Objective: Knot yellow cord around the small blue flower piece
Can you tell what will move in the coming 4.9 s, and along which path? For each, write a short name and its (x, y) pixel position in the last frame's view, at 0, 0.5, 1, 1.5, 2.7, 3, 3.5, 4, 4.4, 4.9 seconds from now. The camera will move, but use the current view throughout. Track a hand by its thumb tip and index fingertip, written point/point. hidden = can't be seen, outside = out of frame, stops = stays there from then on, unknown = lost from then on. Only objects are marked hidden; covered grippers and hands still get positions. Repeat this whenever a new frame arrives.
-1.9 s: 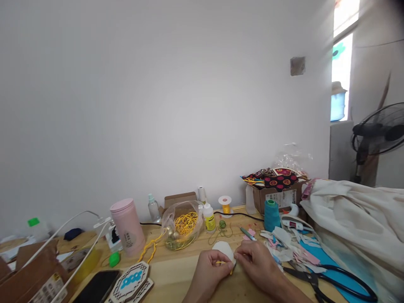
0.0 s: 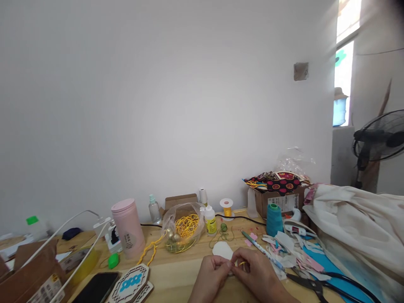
left hand: (234, 258)/(235, 269) (234, 259)/(234, 269) (232, 261)/(231, 263) (234, 264)/(231, 253) (233, 260)/(229, 252) (233, 261)/(229, 253) (229, 258)/(226, 252) (232, 261)/(229, 253) (231, 262)/(231, 263) (234, 264)/(233, 262)
right hand: (237, 266)/(232, 265) (239, 263)/(237, 267) (237, 264)/(236, 267) (239, 261)/(234, 262) (240, 264)/(236, 265) (240, 264)/(240, 269) (286, 230)/(294, 260) (236, 268)/(233, 275) (237, 260)/(237, 273) (241, 254)/(237, 262)

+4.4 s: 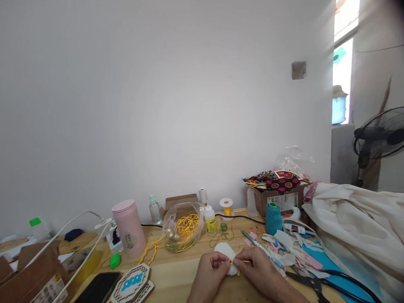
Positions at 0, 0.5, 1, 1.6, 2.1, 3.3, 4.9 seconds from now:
right hand: (236, 259)/(236, 272) (240, 252)/(237, 261) (235, 250)/(236, 259) (239, 246)/(241, 255) (235, 253)/(233, 265) (234, 253)/(233, 263) unknown

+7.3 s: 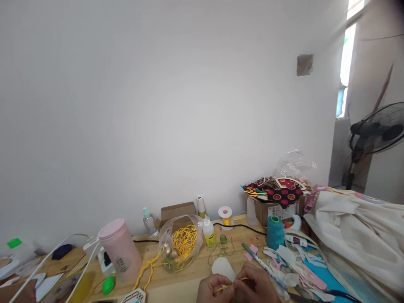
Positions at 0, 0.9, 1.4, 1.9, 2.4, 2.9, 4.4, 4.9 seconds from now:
yellow cord: (231, 285) (238, 277) (235, 289) (234, 287) (233, 287) (234, 289) (233, 287) (231, 286)
left hand: (233, 285)/(232, 288) (222, 271)/(224, 281) (234, 291)/(238, 277) (235, 289)/(237, 292) (235, 287)/(235, 292) (232, 286)/(235, 294) (232, 285)/(235, 288) (230, 283)/(231, 284)
right hand: (235, 278)/(237, 288) (239, 268)/(240, 278) (237, 279)/(236, 288) (237, 278)/(236, 285) stops

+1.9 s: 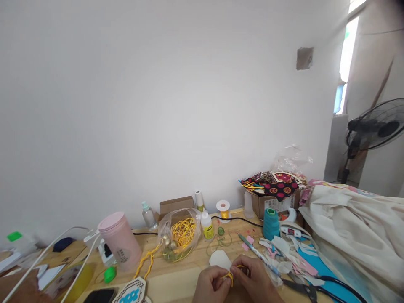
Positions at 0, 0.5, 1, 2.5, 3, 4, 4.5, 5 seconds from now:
left hand: (231, 277)/(233, 280) (231, 275)/(231, 279) (229, 275)/(231, 281) (228, 273)/(231, 276) (227, 271)/(227, 272) unknown
right hand: (233, 267)/(232, 274) (235, 267)/(234, 273) (234, 267)/(234, 274) (234, 266)/(234, 274) (235, 266)/(235, 274) (237, 265)/(236, 273) (236, 269)/(236, 277) (237, 269)/(239, 278)

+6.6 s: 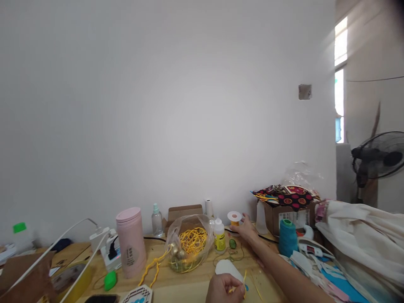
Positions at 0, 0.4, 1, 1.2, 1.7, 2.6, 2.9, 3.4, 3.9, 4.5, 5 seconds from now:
yellow cord: (244, 279) (244, 279) (244, 279) (244, 281) (246, 292) (244, 275) (248, 275) (245, 280) (243, 280) (245, 283) (245, 287)
left hand: (240, 286)/(243, 289) (241, 286)/(242, 289) (241, 285)/(242, 288) (243, 284)/(242, 287) (247, 288)/(248, 289) (243, 275)/(246, 281) (248, 275)/(250, 281) (245, 275)/(246, 281) (245, 276)/(245, 276) (245, 276)/(243, 275) (243, 276)/(242, 274)
right hand: (232, 225)/(238, 214) (233, 228)/(236, 227) (246, 234)/(244, 234) (245, 232)/(241, 229) (247, 283)/(250, 288) (246, 278)/(238, 279) (248, 278)/(241, 276) (245, 283)/(240, 273) (245, 280)/(242, 283) (250, 278)/(246, 286) (249, 277)/(246, 286)

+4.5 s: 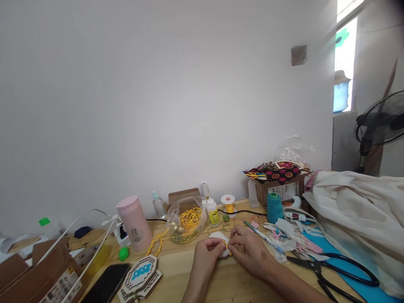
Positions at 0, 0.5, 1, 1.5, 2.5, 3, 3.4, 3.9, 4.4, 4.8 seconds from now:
yellow cord: (228, 248) (228, 251) (228, 253) (230, 253) (231, 252) (227, 249) (227, 249) (228, 252) (230, 253) (240, 281)
left hand: (228, 243)/(228, 243) (227, 243)/(227, 242) (226, 246)/(228, 246) (229, 247)/(230, 247) (229, 246)/(227, 233) (228, 247)/(223, 230) (228, 247)/(224, 231) (229, 249)/(227, 232) (229, 247)/(228, 234) (228, 248)/(228, 235)

